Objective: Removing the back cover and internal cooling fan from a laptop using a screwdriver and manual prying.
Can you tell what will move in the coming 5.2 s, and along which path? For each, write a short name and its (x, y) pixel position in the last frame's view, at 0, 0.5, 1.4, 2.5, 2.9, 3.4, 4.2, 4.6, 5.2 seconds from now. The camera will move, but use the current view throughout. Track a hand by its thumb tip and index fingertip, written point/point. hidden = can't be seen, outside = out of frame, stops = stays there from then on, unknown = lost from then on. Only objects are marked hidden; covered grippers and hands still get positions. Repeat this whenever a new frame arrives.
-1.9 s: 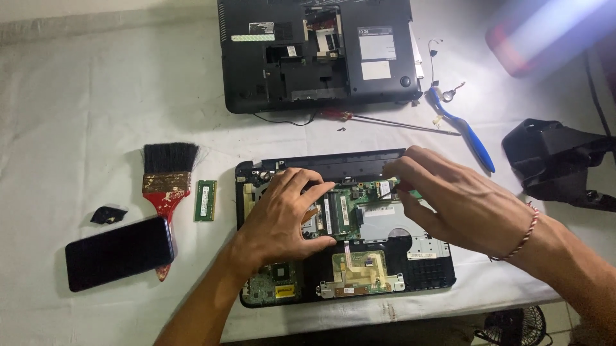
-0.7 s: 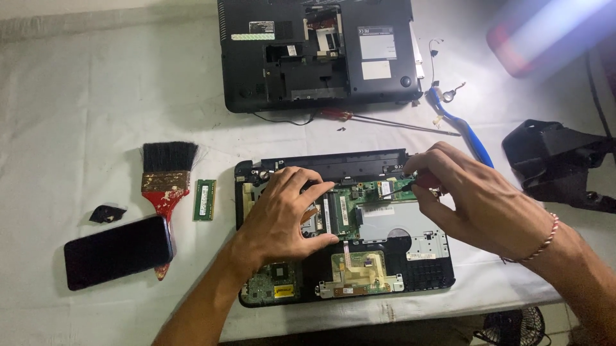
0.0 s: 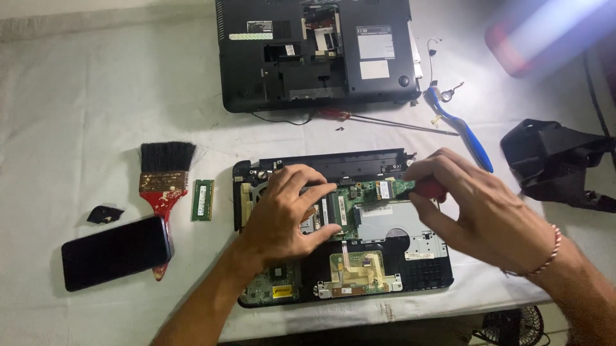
small red-handled screwdriver: (424, 190) (419, 195) hidden (408, 209) (408, 206) (407, 200) (378, 233) (384, 231) (455, 210)
small Wi-Fi card with white label: (383, 190) (383, 190) (383, 190) (384, 191) (383, 190) (381, 191) (346, 207) (350, 209) (276, 154)
left hand: (339, 230)/(333, 185) (343, 219)/(339, 209) (353, 232)/(340, 239) (294, 185)/(292, 172) (301, 190)/(299, 176) (304, 192)/(305, 182) (342, 226)/(339, 193) (338, 224)/(341, 194) (275, 168)/(264, 146)
right hand: (415, 204)/(407, 182) (410, 203)/(422, 178) (364, 227)/(367, 232) (382, 204)/(377, 176) (380, 203)/(379, 172) (385, 202)/(377, 182) (349, 221)/(348, 192) (352, 222)/(354, 200) (435, 196)/(439, 194)

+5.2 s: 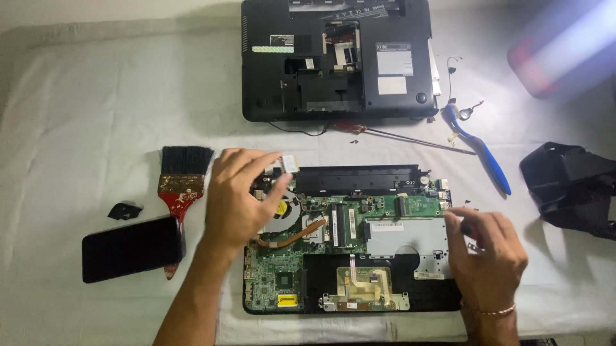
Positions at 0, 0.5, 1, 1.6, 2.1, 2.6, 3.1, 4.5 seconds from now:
small red-handled screwdriver: (469, 231) (462, 236) (463, 236) (496, 250) (462, 212) (430, 204) stops
small Wi-Fi card with white label: (290, 163) (221, 175) (219, 211) (218, 208) (218, 205) (218, 205) (218, 205) hidden
left hand: (288, 177)/(278, 155) (225, 186)/(210, 168) (213, 225)/(208, 200) (298, 195)/(300, 179) (297, 203)/(296, 195) (313, 205)/(315, 196) (320, 206)/(326, 195) (322, 208)/(319, 201)
right hand: (448, 215)/(453, 213) (439, 220)/(443, 226) (443, 218)/(445, 227) (501, 250)/(505, 227) (451, 209)/(472, 207) (432, 214)/(439, 199) (432, 213)/(436, 199) (434, 210)/(433, 200)

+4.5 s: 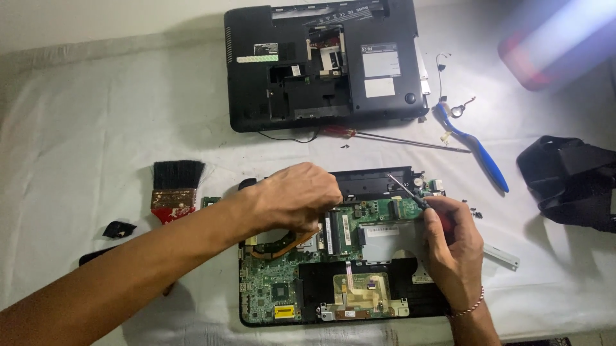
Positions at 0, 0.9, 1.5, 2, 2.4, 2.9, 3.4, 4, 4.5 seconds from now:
small red-handled screwdriver: (428, 208) (428, 207) (428, 207) (426, 208) (426, 208) (427, 206) (427, 209) (334, 236) (327, 236)
left hand: (315, 217)/(312, 211) (315, 227)/(298, 214) (311, 214)/(306, 213) (307, 208)/(307, 210) (313, 210)/(311, 214) (286, 195)/(285, 199) (267, 198)/(265, 194) (282, 196)/(280, 188) (265, 183)/(264, 178)
right hand: (429, 214)/(428, 203) (428, 216)/(427, 203) (429, 214)/(426, 204) (429, 214)/(426, 203) (428, 216)/(426, 204) (429, 215)/(429, 204) (428, 216)/(432, 205) (328, 244)/(327, 237) (315, 241)/(316, 238)

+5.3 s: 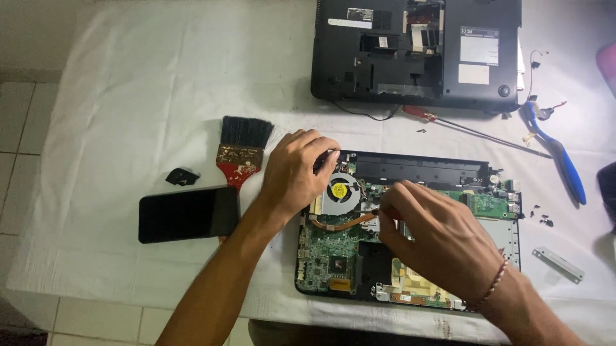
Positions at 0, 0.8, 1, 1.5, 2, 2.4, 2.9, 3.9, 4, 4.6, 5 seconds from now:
right hand: (386, 214)/(389, 217) (340, 219)/(352, 200) (376, 211)/(348, 209) (356, 231)/(347, 199) (366, 199)/(351, 196) (358, 205)/(349, 200) (350, 230)/(344, 194) (343, 229)/(346, 193) (354, 216)/(350, 201) (351, 215)/(355, 201) (370, 222)/(350, 197)

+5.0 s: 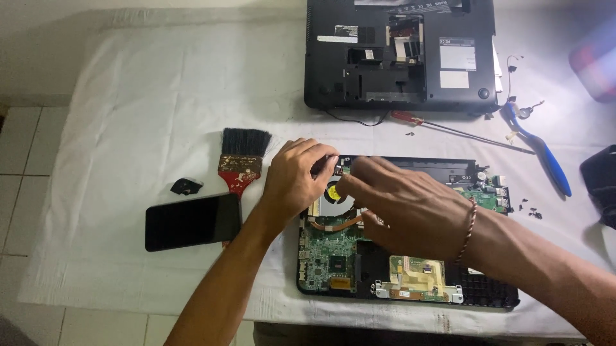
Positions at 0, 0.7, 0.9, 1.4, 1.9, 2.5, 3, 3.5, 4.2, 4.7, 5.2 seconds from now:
small red-handled screwdriver: hidden hidden (394, 173) (433, 165) (475, 195) (440, 231) (539, 227) (479, 182) hidden hidden hidden
left hand: (335, 159)/(336, 155) (340, 183)/(351, 169) (352, 197)/(364, 183) (368, 196)/(369, 170) (376, 192)/(379, 181) (400, 223)/(407, 211) (340, 157)/(339, 149) (322, 151)/(328, 138) (312, 141)/(319, 132) stops
right hand: (366, 217)/(346, 194) (362, 197)/(348, 191) (384, 187)/(372, 169) (430, 170)/(440, 141) (477, 171)/(458, 184) (404, 221)/(397, 224) (525, 226)/(535, 221) (452, 185)/(450, 184) (342, 160)/(342, 153) (327, 164)/(321, 158) (330, 164)/(313, 154)

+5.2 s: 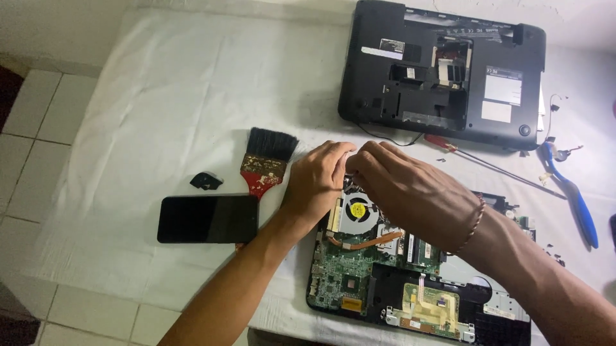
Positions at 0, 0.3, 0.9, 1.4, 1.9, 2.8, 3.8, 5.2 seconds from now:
left hand: (342, 156)/(352, 147) (342, 158)/(354, 147) (341, 170)/(354, 149) (339, 161)/(338, 170) (349, 166)/(354, 148) (353, 166)/(349, 149) (349, 164)/(347, 150) (348, 158)/(350, 148)
right hand: (365, 184)/(350, 172) (364, 184)/(349, 175) (366, 182)/(358, 183) (323, 186)/(344, 158) (347, 187)/(336, 171) (348, 190)/(336, 172) (354, 187)/(345, 172) (351, 184)/(347, 173)

